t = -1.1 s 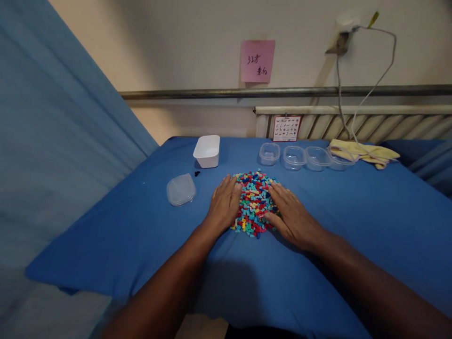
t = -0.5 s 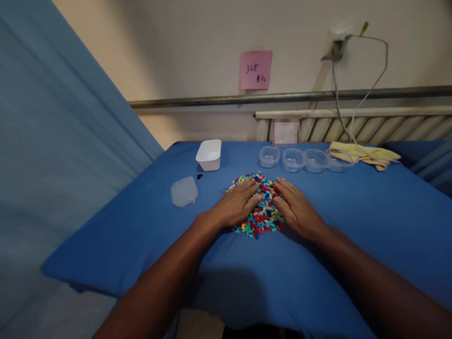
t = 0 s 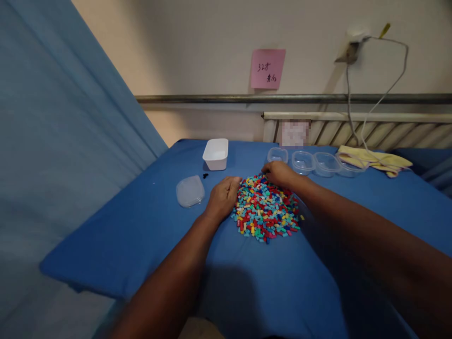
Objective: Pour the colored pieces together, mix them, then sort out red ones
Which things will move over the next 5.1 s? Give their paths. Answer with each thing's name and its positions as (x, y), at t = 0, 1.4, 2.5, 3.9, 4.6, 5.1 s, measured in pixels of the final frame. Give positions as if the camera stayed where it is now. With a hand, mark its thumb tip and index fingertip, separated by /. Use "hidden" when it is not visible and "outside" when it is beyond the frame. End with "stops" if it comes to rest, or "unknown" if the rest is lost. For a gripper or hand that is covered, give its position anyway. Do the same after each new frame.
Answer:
left hand: (239, 180)/(243, 185) (270, 194)/(268, 190) (270, 200)/(269, 198) (232, 185)/(236, 181) (232, 182)/(232, 176) (255, 191)/(253, 179)
right hand: (268, 176)/(260, 174) (276, 197)/(271, 196) (269, 200)/(272, 199) (298, 197)/(297, 200) stops

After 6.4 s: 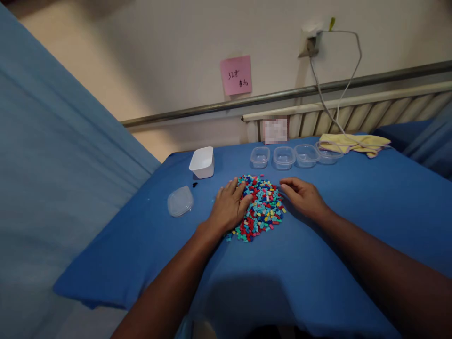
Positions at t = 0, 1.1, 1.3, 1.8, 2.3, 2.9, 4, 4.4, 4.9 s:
pile of small colored pieces: (257, 206) (253, 208) (251, 203) (251, 207) (251, 206) (251, 209) (247, 207) (248, 199) (251, 203)
left hand: (252, 196)/(246, 183) (262, 190)/(255, 179) (278, 212)/(270, 192) (235, 242)/(228, 208) (241, 219)/(244, 203) (251, 218)/(250, 194) (240, 215)/(244, 204) (260, 234)/(266, 222) (229, 193)/(232, 185)
right hand: (282, 186)/(278, 186) (284, 185)/(277, 180) (280, 191)/(271, 188) (276, 218)/(273, 198) (267, 210)/(257, 197) (256, 208)/(243, 198) (255, 201)/(250, 200) (268, 221)/(264, 225) (287, 184)/(285, 182)

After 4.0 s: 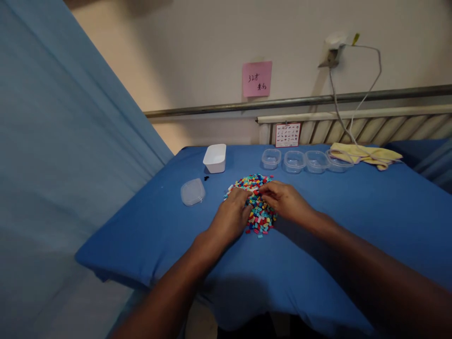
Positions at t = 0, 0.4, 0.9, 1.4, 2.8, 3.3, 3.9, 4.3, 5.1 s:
larger clear plastic container: (339, 163) (339, 163) (339, 163) (338, 163) (317, 186) stops
left hand: (250, 208)/(255, 199) (268, 228)/(274, 218) (243, 186)/(246, 180) (238, 186)/(236, 176) (241, 185)/(246, 182) (260, 189)/(249, 204) (239, 182)/(243, 216) (245, 183)/(246, 217) (252, 186)/(252, 224)
right hand: (266, 197)/(260, 196) (277, 216)/(273, 220) (297, 185)/(295, 182) (343, 170)/(342, 168) (257, 194)/(258, 184) (262, 198)/(269, 207) (276, 182)/(282, 209) (280, 181)/(283, 214) (278, 185)/(285, 221)

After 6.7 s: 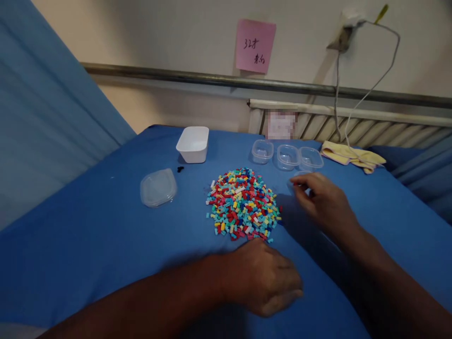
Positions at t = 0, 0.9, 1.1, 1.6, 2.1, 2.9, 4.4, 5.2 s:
small red piece: hidden hidden hidden hidden hidden hidden (273, 226) (311, 194)
left hand: (302, 301)/(294, 294) (299, 297)/(289, 294) (299, 297)/(289, 295) (301, 311)/(295, 307) (302, 317)/(298, 311) (302, 315)/(297, 312) outside/(297, 333) (304, 332)/(298, 327)
right hand: (296, 189)/(289, 185) (282, 209)/(282, 211) (282, 209)/(281, 211) (308, 183)/(305, 180) (265, 214)/(263, 216) (275, 222)/(273, 225) (281, 228)/(275, 228) (283, 215)/(277, 218)

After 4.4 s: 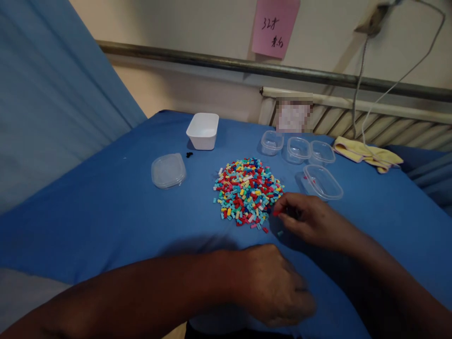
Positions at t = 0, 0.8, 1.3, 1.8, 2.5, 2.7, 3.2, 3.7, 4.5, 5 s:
small red piece: (278, 214) (319, 186) (319, 186) (319, 186) (319, 186) hidden hidden hidden hidden hidden
left hand: (299, 318)/(293, 312) (300, 311)/(295, 306) (299, 311)/(293, 306) (302, 314)/(292, 306) (299, 313)/(290, 306) (305, 303)/(302, 298) (305, 276)/(306, 256) (305, 281)/(307, 269) stops
right hand: (286, 216)/(279, 216) (288, 205)/(281, 208) (286, 209)/(281, 211) (284, 211)/(283, 213) (289, 207)/(280, 206) (323, 179)/(318, 172) (289, 193)/(278, 191) (282, 199)/(273, 193) (281, 198)/(272, 194) (286, 199)/(279, 197)

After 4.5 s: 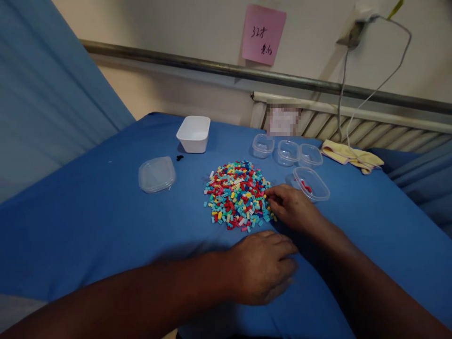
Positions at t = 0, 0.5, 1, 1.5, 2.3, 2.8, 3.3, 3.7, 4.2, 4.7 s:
small red piece: hidden (271, 196) (306, 176) hidden hidden hidden hidden hidden hidden hidden
left hand: (295, 284)/(296, 273) (296, 284)/(297, 273) (293, 285)/(296, 273) (295, 282)/(295, 275) (262, 200)/(260, 181) (255, 201)/(259, 185) (259, 209)/(263, 191) (260, 206)/(263, 189) (258, 210)/(261, 188) (263, 220)/(268, 197)
right hand: (272, 201)/(263, 197) (276, 202)/(270, 200) (310, 179)/(307, 175) (271, 200)/(262, 199) (272, 198)/(263, 197) (271, 208)/(261, 209) (283, 227)/(272, 232) (270, 236)/(265, 241) (269, 225)/(267, 229) (271, 228)/(271, 232)

